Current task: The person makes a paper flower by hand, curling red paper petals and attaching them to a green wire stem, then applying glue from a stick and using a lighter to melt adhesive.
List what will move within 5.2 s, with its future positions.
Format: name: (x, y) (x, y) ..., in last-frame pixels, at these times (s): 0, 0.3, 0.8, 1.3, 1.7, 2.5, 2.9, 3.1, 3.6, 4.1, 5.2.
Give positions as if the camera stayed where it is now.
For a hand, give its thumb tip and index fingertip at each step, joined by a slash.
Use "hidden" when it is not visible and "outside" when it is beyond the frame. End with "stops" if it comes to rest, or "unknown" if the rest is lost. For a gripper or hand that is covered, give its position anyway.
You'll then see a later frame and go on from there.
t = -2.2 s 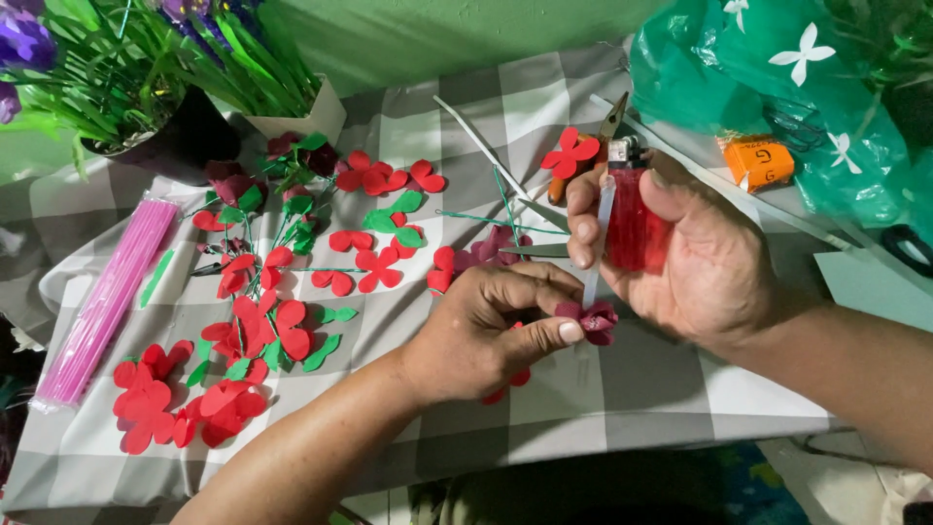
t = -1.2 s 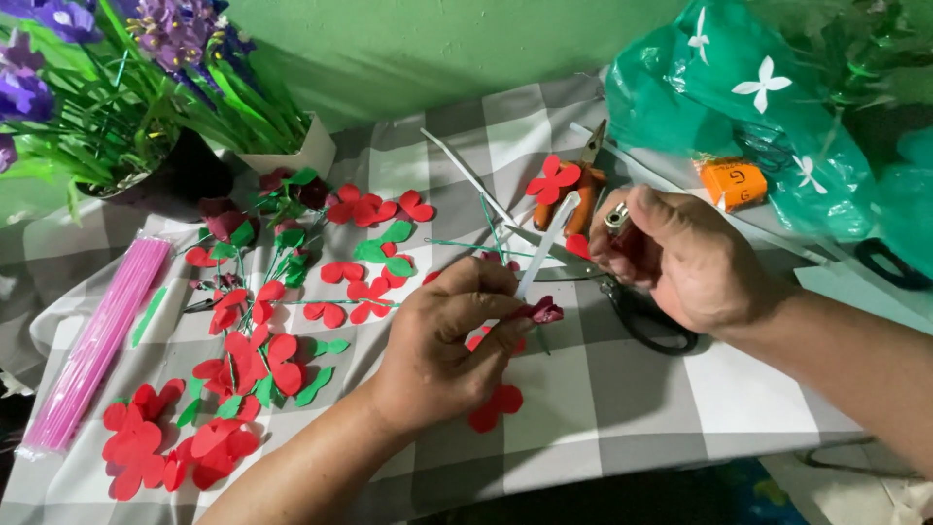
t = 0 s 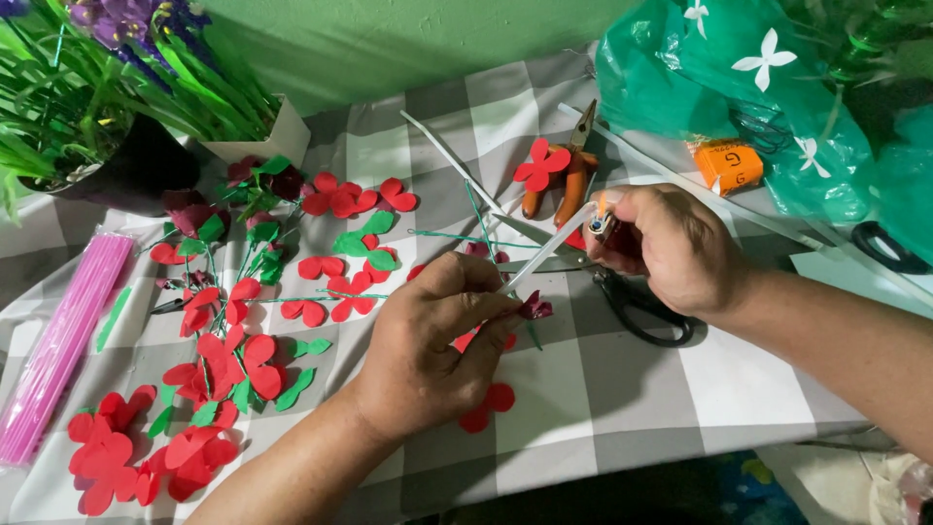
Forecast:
red lighter: (614, 233) (614, 233) (613, 236) (608, 248) (603, 244) (605, 238) (595, 190) (597, 201) stops
short translucent glue stick: (522, 276) (521, 277) (522, 279) (506, 281) (513, 290) (515, 287) (485, 258) (487, 259) (559, 217) (567, 273) (550, 284)
maroon paper flower on wire stem: (534, 306) (534, 311) (532, 312) (519, 310) (525, 319) (524, 318) (488, 296) (488, 295) (496, 297) (479, 275) (493, 287)
left hand: (508, 315)/(518, 304) (508, 318)/(519, 307) (506, 320)/(515, 312) (501, 319)/(505, 307) (508, 327)/(511, 313) (506, 326)/(510, 317) (479, 309)/(487, 301) (481, 305)/(490, 303) (489, 308)/(498, 294) (466, 291)/(483, 290) (479, 298)/(485, 292)
right hand: (627, 197)/(598, 217) (617, 192)/(596, 213) (615, 195)/(589, 221) (612, 211)/(592, 253) (605, 208)/(589, 252) (609, 203)/(595, 243) (576, 205)/(579, 175) (570, 211)/(562, 177) (569, 230)/(549, 225) (577, 272)/(574, 262) (563, 284)/(561, 276)

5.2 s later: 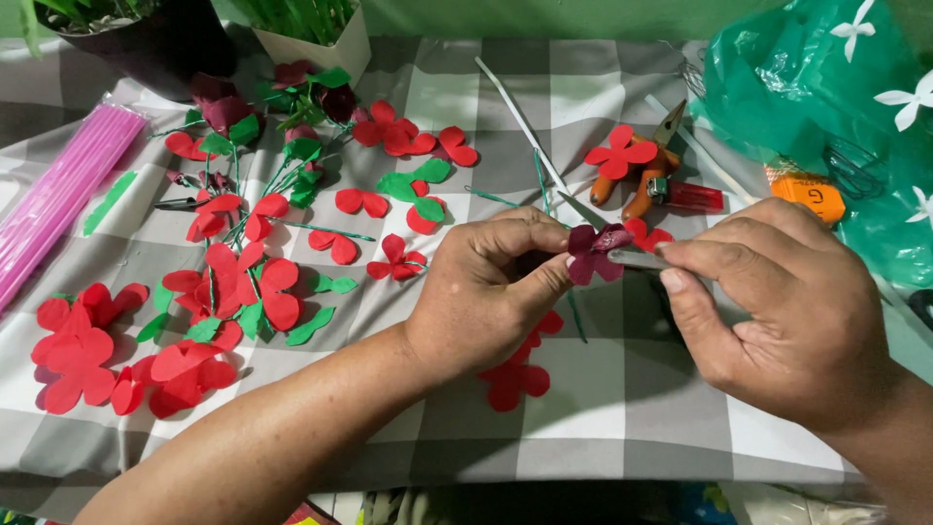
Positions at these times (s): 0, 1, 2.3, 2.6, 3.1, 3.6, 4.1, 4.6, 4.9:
short translucent glue stick: (656, 262) (659, 287) (658, 308) (687, 289) (712, 294) (702, 274) (706, 291) (704, 295) (705, 301)
maroon paper flower on wire stem: (598, 252) (598, 265) (597, 276) (598, 274) (596, 272) (597, 267) (610, 289) (620, 294) (619, 299)
left hand: (580, 260)/(586, 256) (592, 274)/(587, 274) (587, 283)/(564, 288) (593, 283)/(559, 294) (589, 279)/(558, 297) (595, 279)/(573, 283) (615, 299)/(594, 296) (613, 304)/(594, 300) (616, 307)/(592, 310)
right hand: (670, 266)/(672, 257) (669, 292)/(665, 279) (669, 310)/(655, 301) (682, 287)/(666, 282) (686, 293)/(670, 283) (632, 304)/(661, 307) (618, 314)/(638, 300) (630, 313)/(636, 299) (630, 317)/(637, 306)

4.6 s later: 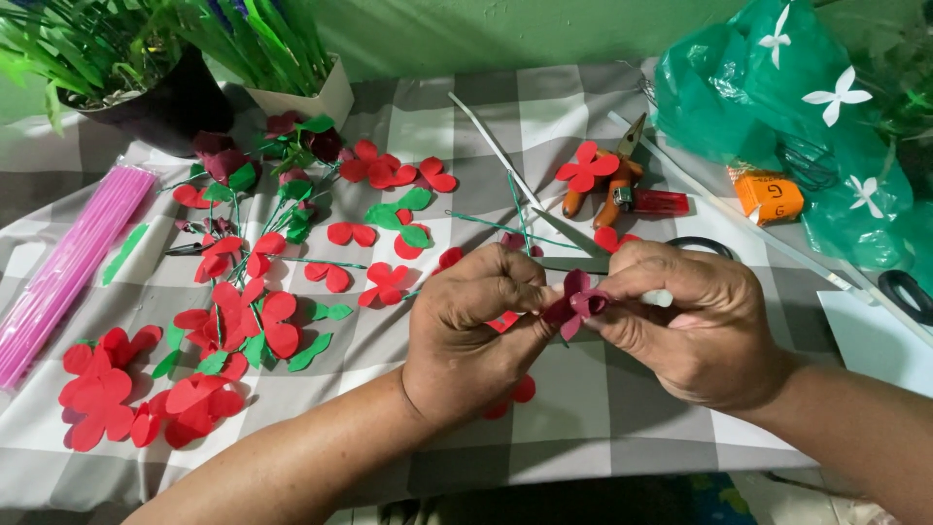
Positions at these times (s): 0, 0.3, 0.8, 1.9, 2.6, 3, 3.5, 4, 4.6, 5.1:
short translucent glue stick: (655, 298) (656, 304) (661, 307) (666, 284) (633, 260) (635, 255) (625, 268) (621, 271) (637, 273) (632, 263)
maroon paper flower on wire stem: (577, 303) (577, 308) (577, 309) (567, 304) (536, 243) (545, 240) (548, 241) (548, 248) (540, 245) (553, 257)
left hand: (571, 313)/(553, 311) (575, 316)/(552, 320) (576, 321)/(552, 322) (566, 310)/(549, 310) (524, 264)/(534, 253) (518, 261)/(530, 265) (517, 265)/(529, 261) (526, 261)/(527, 273) (517, 268)/(515, 280) (530, 276)/(519, 281)
right hand: (589, 321)/(594, 307) (589, 325)/(595, 313) (588, 329)/(592, 316) (596, 323)/(598, 302) (642, 265)/(615, 256) (632, 271)/(633, 269) (639, 278)/(630, 263) (624, 276)/(595, 300) (651, 259)/(620, 264) (643, 260)/(608, 268)

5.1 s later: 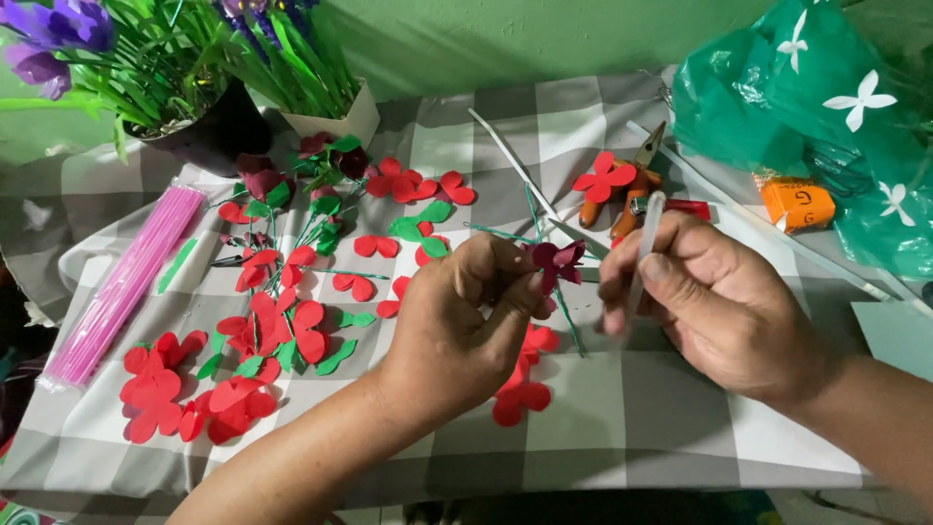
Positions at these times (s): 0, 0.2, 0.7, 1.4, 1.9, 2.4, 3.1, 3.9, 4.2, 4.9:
red lighter: (678, 209) (678, 209) (678, 209) (678, 209) (678, 209) (678, 209) (676, 212) (666, 261) (656, 262) (652, 267)
short translucent glue stick: (640, 268) (653, 271) (632, 288) (632, 287) (599, 314) (589, 269) (597, 269) (591, 276) (588, 277) (594, 287)
maroon paper flower on wire stem: (558, 262) (567, 268) (592, 291) (565, 272) (575, 291) (564, 284) (572, 293) (578, 301) (571, 300) (580, 311)
left hand: (535, 281)/(525, 286) (552, 286)/(537, 299) (568, 300)/(564, 300) (551, 280)/(531, 315) (563, 297)/(559, 325) (557, 291)/(574, 313) (562, 296)/(572, 323) (560, 303)/(565, 330) (557, 302)/(562, 326) (565, 310)/(568, 338)
right hand: (651, 265)/(616, 273) (610, 316)/(611, 277) (610, 289)/(589, 293) (633, 276)/(607, 271) (604, 278)/(593, 286) (674, 242)/(660, 224) (667, 228)/(667, 204) (662, 231)/(672, 283) (662, 230)/(657, 282) (658, 238)/(660, 285)

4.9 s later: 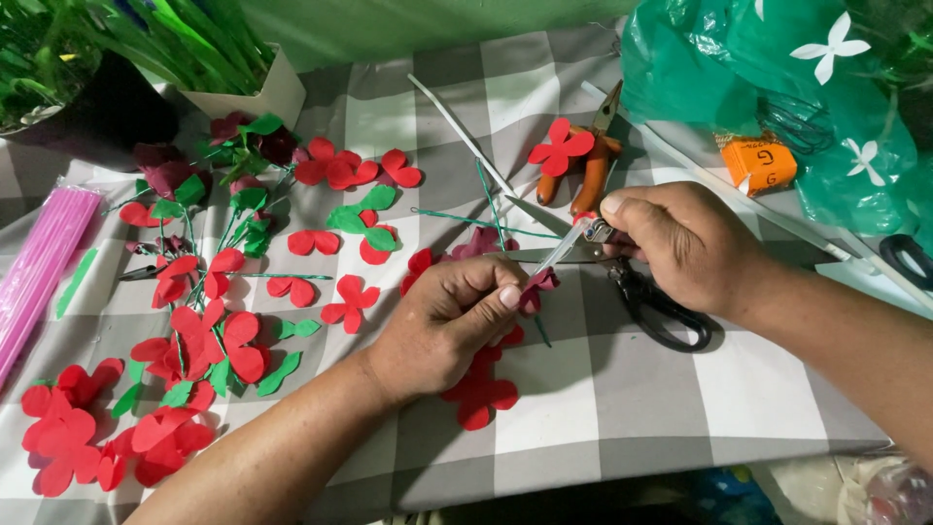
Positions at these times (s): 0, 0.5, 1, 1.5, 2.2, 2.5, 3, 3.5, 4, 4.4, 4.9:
red lighter: (609, 235) (610, 236) (610, 236) (614, 241) (642, 161) (631, 179) stops
short translucent glue stick: (550, 262) (549, 265) (546, 266) (547, 267) (543, 257) (537, 240) (552, 280) (595, 239) (591, 257) (594, 277) (615, 258)
maroon paper flower on wire stem: (536, 289) (537, 290) (539, 289) (538, 291) (531, 285) (514, 271) (515, 278) (498, 259) (530, 279) (523, 270) (513, 270)
left hand: (521, 290)/(526, 318) (522, 292)/(526, 319) (520, 292)/(524, 317) (522, 293)/(532, 320) (513, 287)/(521, 313) (499, 276)/(509, 300) (503, 290)/(516, 316) (488, 264)/(501, 289) (505, 288)/(514, 312) (506, 289)/(506, 301) (500, 282)/(510, 292)
right hand: (614, 202)/(618, 252) (617, 203)/(615, 251) (615, 204)/(611, 252) (607, 201)/(627, 266) (642, 176)/(653, 165) (632, 179)/(651, 116) (567, 243)/(546, 226) (628, 201)/(603, 199) (556, 286)/(540, 277) (567, 277)/(547, 279) (607, 262)/(613, 247)

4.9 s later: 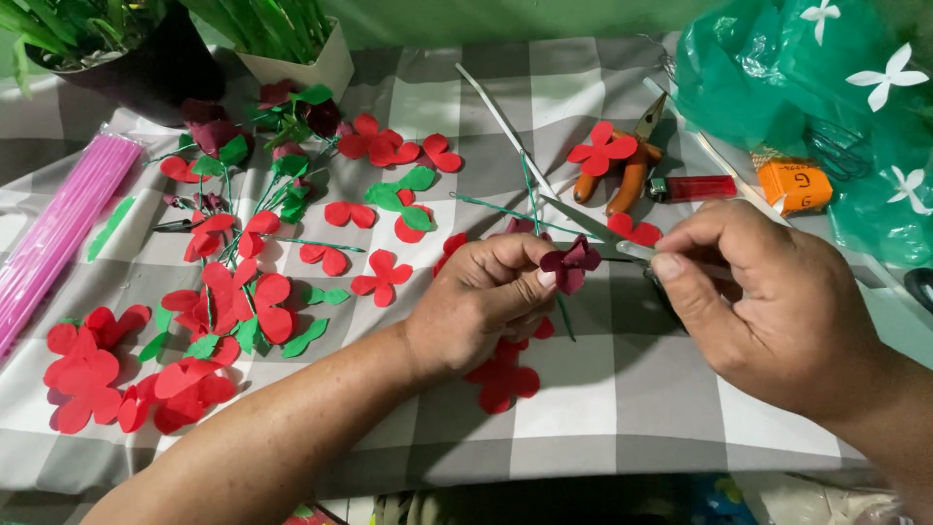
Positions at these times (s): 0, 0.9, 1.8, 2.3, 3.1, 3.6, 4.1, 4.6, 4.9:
short translucent glue stick: (674, 262) (670, 284) (680, 278) (675, 280) (664, 290) (691, 257) (638, 269) (644, 270) (648, 271)
maroon paper flower on wire stem: (570, 264) (575, 273) (576, 278) (587, 288) (581, 279) (565, 258) (575, 277) (581, 284) (590, 290)
left hand: (555, 275)/(565, 286) (563, 285)/(572, 298) (563, 284)/(572, 295) (572, 293)/(592, 298) (569, 285)/(585, 295) (551, 269)/(560, 283) (560, 286)/(569, 294) (571, 289)/(582, 302) (580, 299)/(598, 298)
right hand: (666, 266)/(671, 252) (637, 285)/(636, 274) (649, 281)/(652, 268) (642, 278)/(646, 270) (628, 292)/(630, 281) (648, 283)/(657, 257) (604, 295)/(591, 277) (601, 299)/(607, 300) (604, 298)/(620, 312)

